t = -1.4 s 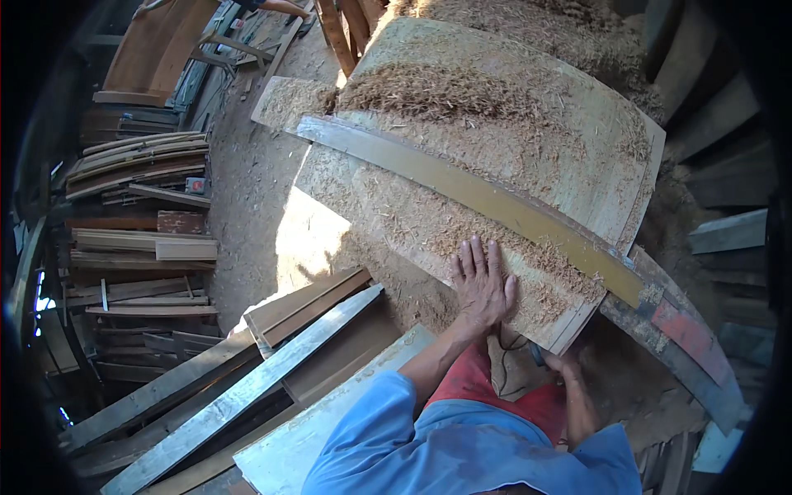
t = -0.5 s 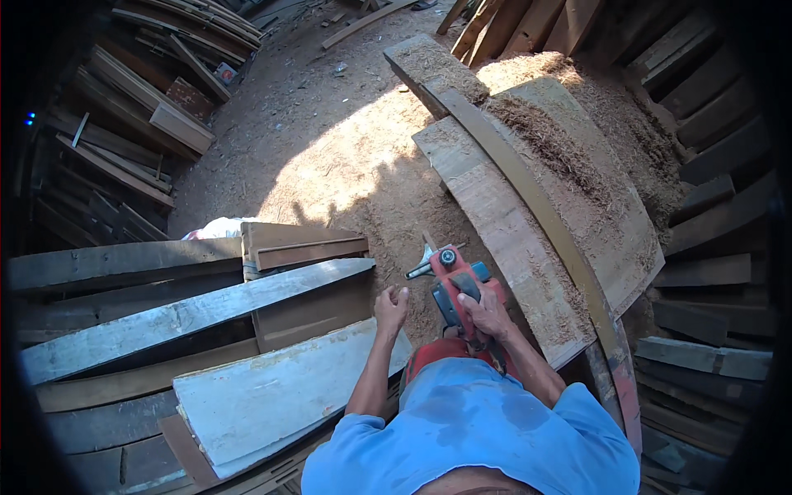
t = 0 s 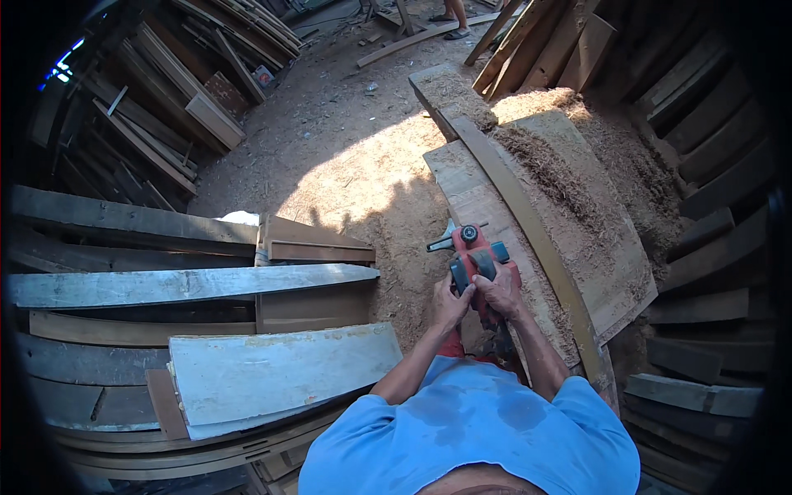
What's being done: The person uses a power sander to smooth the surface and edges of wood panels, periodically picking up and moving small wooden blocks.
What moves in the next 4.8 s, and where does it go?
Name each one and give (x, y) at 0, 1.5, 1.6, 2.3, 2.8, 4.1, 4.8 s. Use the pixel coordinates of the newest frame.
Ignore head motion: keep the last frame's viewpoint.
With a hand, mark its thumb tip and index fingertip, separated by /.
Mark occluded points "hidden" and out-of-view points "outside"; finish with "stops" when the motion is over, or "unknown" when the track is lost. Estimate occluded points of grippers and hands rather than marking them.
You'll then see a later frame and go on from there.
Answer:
red and teal electric planer: (476, 260) (461, 223) (457, 217) (457, 211) (430, 160) (461, 223) (425, 148)
left hand: (473, 287)/(460, 274) (459, 252)/(441, 241) (455, 244)/(439, 233) (453, 238)/(437, 226) (428, 180)/(423, 176) (457, 246)/(439, 234) (421, 164)/(419, 164)
right hand: (474, 277)/(478, 270) (458, 240)/(462, 235) (454, 232)/(460, 228) (452, 221)/(457, 218) (429, 169)/(432, 169) (457, 234)/(463, 230) (423, 158)/(427, 161)

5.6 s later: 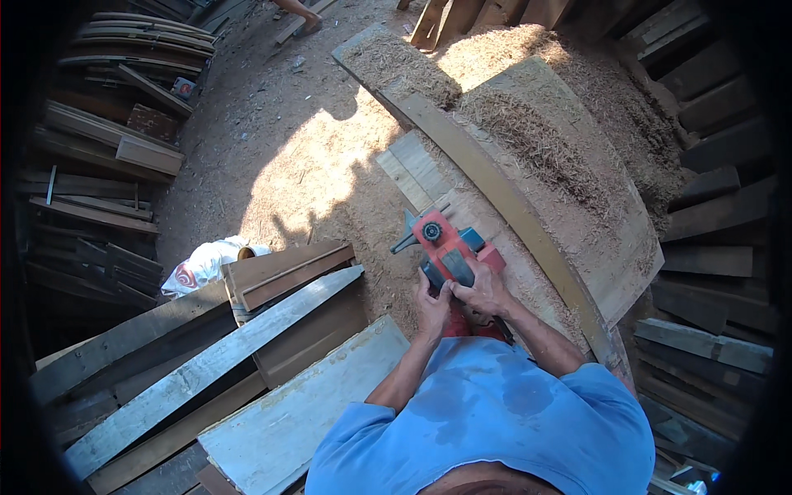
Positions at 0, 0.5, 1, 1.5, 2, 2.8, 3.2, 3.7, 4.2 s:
red and teal electric planer: (450, 255) (375, 157) (452, 256) (463, 277) (395, 176) (481, 299) (404, 191) (455, 259) (499, 324)
left hand: (449, 281)/(426, 265) (374, 177)/(367, 169) (450, 283)/(431, 265) (461, 303)/(440, 284) (391, 198)/(389, 194) (475, 323)/(450, 303) (401, 212)/(398, 205) (453, 276)/(447, 264) (492, 345)/(470, 325)
right hand: (451, 285)/(459, 271) (373, 176)/(378, 166) (456, 290)/(459, 272) (466, 309)/(474, 296) (395, 201)/(397, 198) (482, 331)/(489, 318) (404, 216)/(408, 208) (458, 289)/(461, 274) (501, 357)/(506, 341)

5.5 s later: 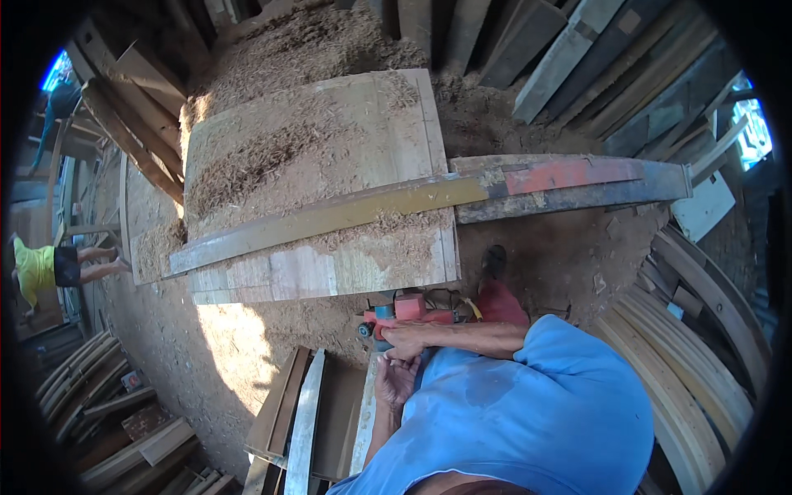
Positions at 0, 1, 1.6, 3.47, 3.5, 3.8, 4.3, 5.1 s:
red and teal electric planer: (396, 319) (490, 282) (531, 278) (564, 266) (561, 265) (553, 265) (551, 264) (609, 252)
left hand: (378, 358)/(394, 344) (463, 273)/(472, 279) (525, 252)/(526, 261) (567, 268)/(563, 262) (564, 267)/(561, 261) (555, 265)/(552, 259) (553, 266)/(550, 259) (610, 251)/(607, 239)
right hand: (389, 355)/(399, 347) (497, 293)/(490, 288) (532, 334)/(527, 328) (572, 312)/(572, 314) (570, 311)/(570, 313) (565, 303)/(564, 305) (576, 289)/(576, 292) (626, 274)/(622, 276)

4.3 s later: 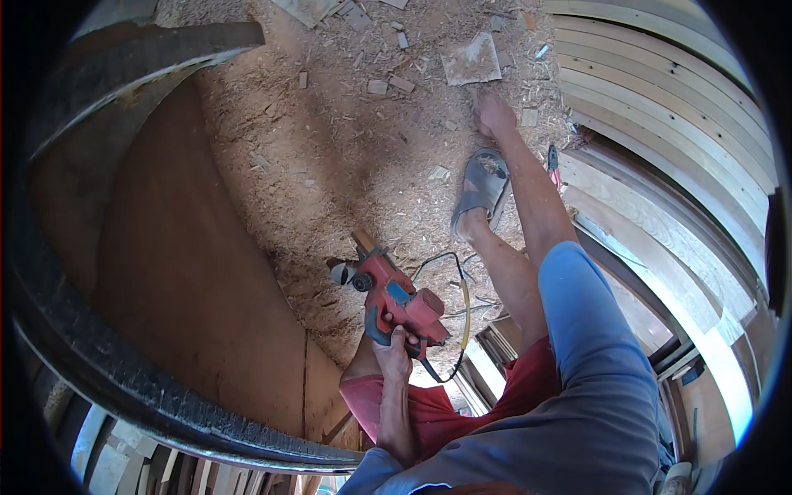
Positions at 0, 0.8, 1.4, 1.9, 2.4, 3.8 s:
red and teal electric planer: (397, 303) (372, 421) outside outside outside outside
small thin wooden stick: hidden (456, 344) outside outside hidden hidden
left hand: (400, 327)/(388, 315) (371, 437)/(341, 411) outside outside outside outside
right hand: (477, 108)/(484, 100) (468, 331)/(472, 313) unknown

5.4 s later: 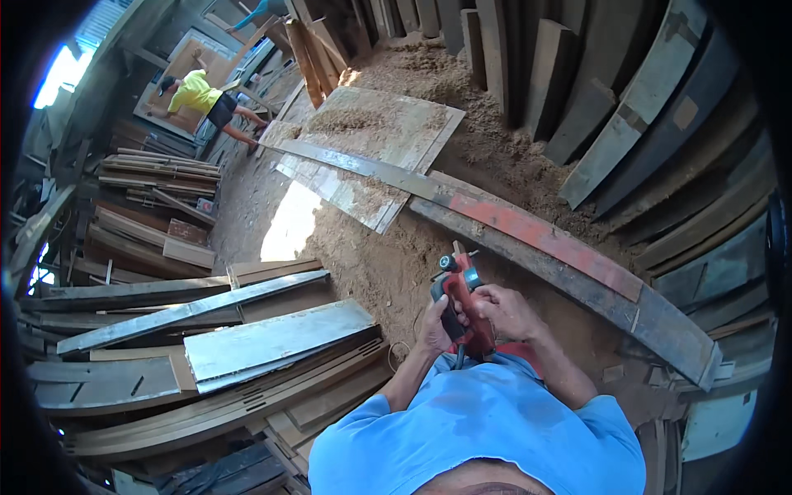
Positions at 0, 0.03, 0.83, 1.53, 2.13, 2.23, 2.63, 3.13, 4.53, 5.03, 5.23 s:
red and teal electric planer: (460, 297) (456, 296) (405, 287) (386, 280) (351, 227) (350, 219) (327, 193) (306, 183) (295, 176) (354, 212) (360, 215)
left hand: (447, 296)/(458, 294) (442, 294)/(457, 290) (364, 300)/(393, 297) (372, 327)/(376, 328) (360, 250)/(354, 248) (363, 241)/(355, 239) (334, 210)/(329, 211) (311, 196)/(309, 196) (296, 187)/(298, 186) (360, 231)/(356, 229) (363, 233)/(358, 231)
right hand: (486, 301)/(484, 291) (468, 305)/(468, 291) (390, 285)/(402, 281) (373, 286)/(382, 267) (343, 237)/(348, 230) (341, 228)/(347, 222) (318, 200)/(327, 197) (299, 189)/(305, 187) (289, 182)/(297, 181) (344, 222)/(352, 217) (351, 226)/(361, 223)

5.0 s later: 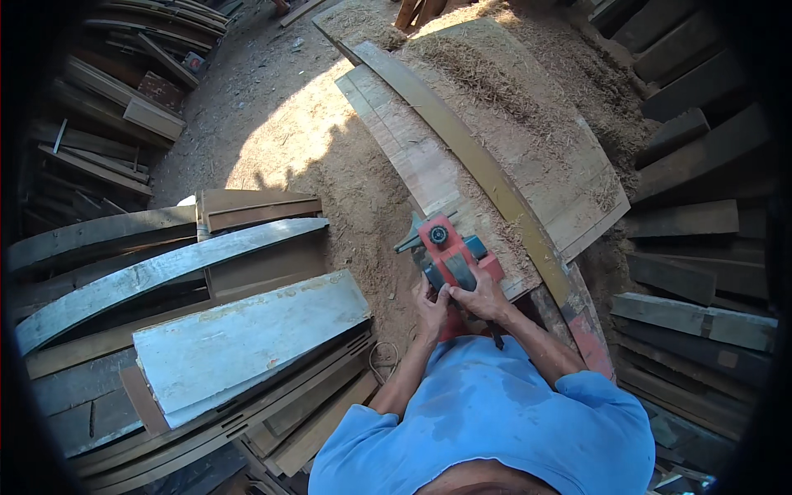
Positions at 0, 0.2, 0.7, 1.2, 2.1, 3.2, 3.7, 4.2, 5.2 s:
red and teal electric planer: (455, 259) (459, 263) (368, 127) (398, 165) (406, 176) (442, 249) (368, 125) (434, 219) (393, 161)
left hand: (447, 284)/(437, 268) (450, 288)/(438, 271) (361, 148)/(359, 139) (391, 186)/(386, 176) (400, 199)/(394, 188) (436, 275)/(421, 260) (362, 142)/(362, 137) (422, 244)/(419, 230) (378, 173)/(388, 170)
right hand: (450, 289)/(454, 274) (454, 297)/(460, 283) (359, 144)/(363, 141) (389, 191)/(394, 182) (398, 200)/(405, 191) (438, 281)/(444, 267) (360, 138)/(366, 134) (426, 247)/(427, 233) (384, 177)/(386, 172)

